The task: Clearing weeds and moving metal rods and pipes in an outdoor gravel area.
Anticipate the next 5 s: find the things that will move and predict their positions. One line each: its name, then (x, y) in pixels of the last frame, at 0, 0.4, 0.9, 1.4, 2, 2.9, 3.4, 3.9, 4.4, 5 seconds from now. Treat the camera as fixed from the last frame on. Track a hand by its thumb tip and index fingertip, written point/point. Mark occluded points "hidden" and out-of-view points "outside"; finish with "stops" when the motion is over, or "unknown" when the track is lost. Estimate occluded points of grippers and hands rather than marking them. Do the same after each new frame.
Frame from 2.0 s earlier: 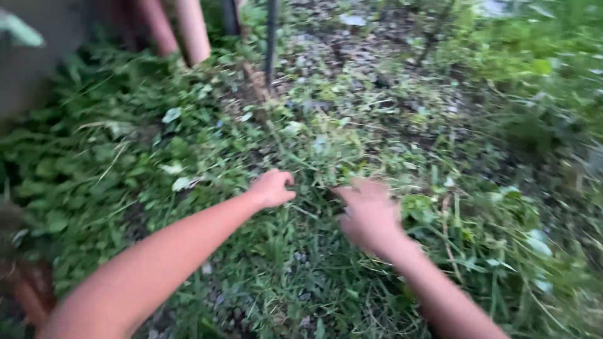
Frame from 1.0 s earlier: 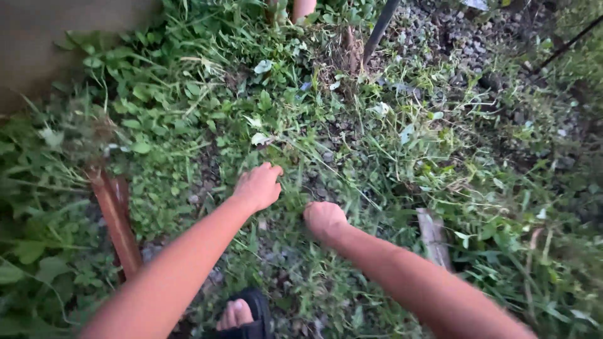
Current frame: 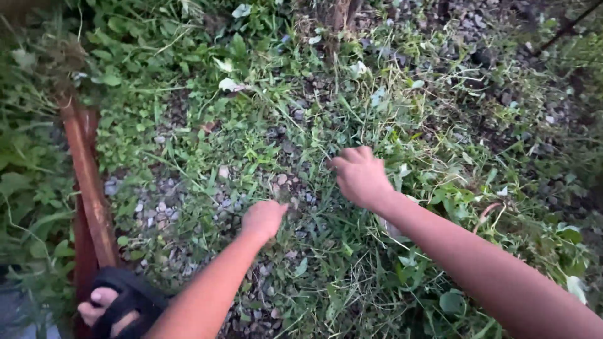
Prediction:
small tuft of grass with roots: hidden (274, 203) (257, 120) (257, 136) (302, 164) hidden hidden hidden hidden hidden
left hand: (291, 212)/(273, 219) (278, 218)/(275, 230) (258, 134)/(250, 139) (252, 162)/(250, 164) (304, 179)/(299, 185) (391, 198)/(363, 180) (209, 143)/(219, 134) (248, 85)/(235, 71) (224, 97)/(209, 102) (118, 89)/(119, 105)
right hand: (340, 175)/(334, 162) (305, 174)/(297, 161) (313, 146)/(321, 122) (345, 148)/(348, 145) (397, 149)/(396, 146) (470, 222)/(464, 195) (261, 143)/(265, 144) (272, 131)/(279, 136) (244, 126)/(252, 129) (176, 182)/(174, 166)

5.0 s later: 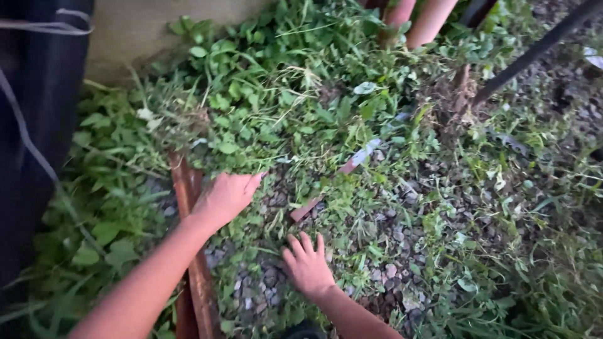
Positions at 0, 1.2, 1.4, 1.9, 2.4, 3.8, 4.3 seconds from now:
clump of weeds with dry roots: (174, 122) (174, 122) (174, 122) (174, 122) (175, 116) outside outside
left hand: (259, 177)/(251, 188) (245, 198)/(234, 185) (238, 198)/(232, 190) (171, 104)/(116, 119) (179, 137)/(166, 135) outside outside
right hand: (287, 266)/(285, 247) (412, 150)/(407, 138) (378, 138)/(372, 138) (321, 148)/(329, 118) (378, 127)/(373, 131) outside outside

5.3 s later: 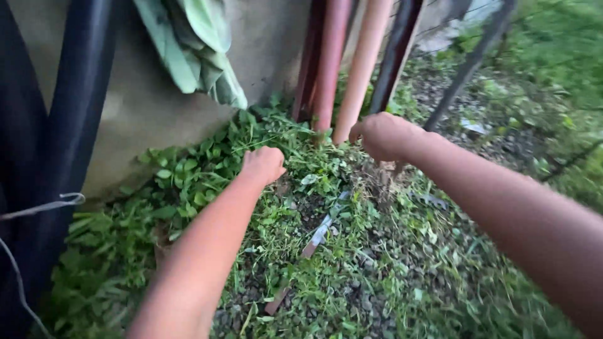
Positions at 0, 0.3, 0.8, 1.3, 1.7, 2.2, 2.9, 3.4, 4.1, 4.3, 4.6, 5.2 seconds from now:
large bunch of leafy weeds: hidden hidden (302, 145) (288, 147) (306, 177) (342, 217) (351, 171) (330, 175) (298, 173) (296, 176) (293, 178) (298, 178)
left hand: (284, 174)/(278, 171) (282, 187)/(281, 190) (284, 209)/(286, 209) (295, 204)/(295, 201) (274, 202)/(273, 204) (306, 189)/(309, 181) (274, 182)/(272, 183) (247, 241)/(242, 241) (237, 168)/(243, 151) (239, 172)/(237, 173) (247, 189)/(248, 191) (282, 184)/(285, 172)
right hand: (368, 150)/(348, 146) (326, 186)/(323, 188) (309, 199)/(301, 168) (303, 164)/(292, 153) (312, 188)/(307, 187) (345, 213)/(338, 218) (355, 162)/(346, 163) (330, 160)/(321, 157) (303, 172)/(295, 169) (302, 173)/(294, 172) (302, 177)/(295, 174) (307, 172)/(299, 167)

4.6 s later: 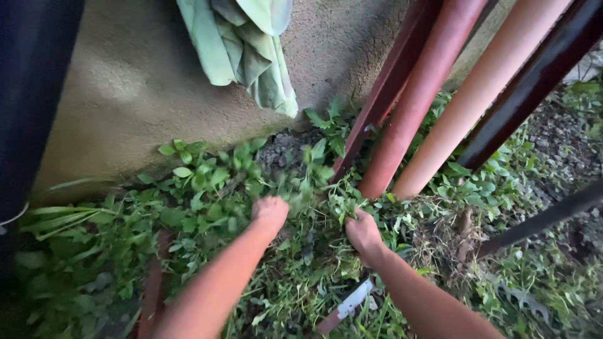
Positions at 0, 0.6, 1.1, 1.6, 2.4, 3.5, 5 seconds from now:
large bunch of leafy weeds: (334, 217) (341, 216) (338, 212) (336, 220) (327, 217) (321, 230) (298, 244)
left hand: (276, 212)/(277, 213) (319, 218)/(326, 202) (296, 187)/(303, 177) (271, 245)/(275, 245) (264, 207)/(285, 183) (234, 323)/(233, 317) (227, 299)/(238, 270)
right hand: (347, 220)/(337, 212) (354, 215)/(345, 206) (353, 212)/(345, 206) (348, 216)/(340, 211) (335, 218)/(327, 209) (336, 223)/(328, 215) (304, 241)/(298, 227)

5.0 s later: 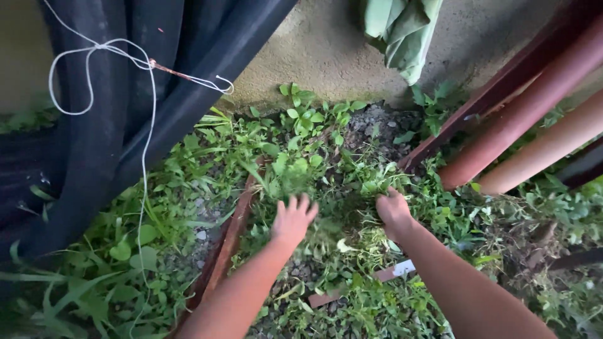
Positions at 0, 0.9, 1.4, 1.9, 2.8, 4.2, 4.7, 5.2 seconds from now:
large bunch of leafy weeds: (367, 202) (364, 189) (361, 185) (354, 191) outside hidden hidden hidden
left hand: (299, 224)/(313, 206) (306, 187)/(317, 173) (296, 171)/(293, 171) (324, 179)/(322, 182) outside (360, 255)/(370, 245) (362, 219)/(380, 189) (358, 204)/(345, 201)
right hand: (377, 199)/(373, 187) (379, 173)/(372, 164) (373, 180)/(368, 174) (399, 163)/(388, 153) outside (474, 292)/(453, 282) (415, 228)/(408, 207) (428, 212)/(432, 205)

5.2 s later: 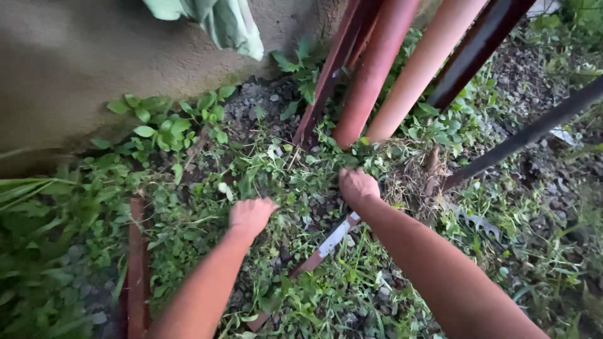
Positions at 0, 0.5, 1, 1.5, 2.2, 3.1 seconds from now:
handful of green weeds: (334, 174) (292, 221) (302, 179) (312, 175) (301, 181) outside
left hand: (277, 207)/(264, 208) (269, 224)/(269, 236) (280, 184)/(279, 181) (271, 168)/(266, 165) (269, 164)/(268, 164) outside
right hand: (347, 185)/(348, 176) (312, 216)/(317, 217) (322, 190)/(317, 165) (338, 179)/(341, 179) (329, 172)/(330, 188) outside

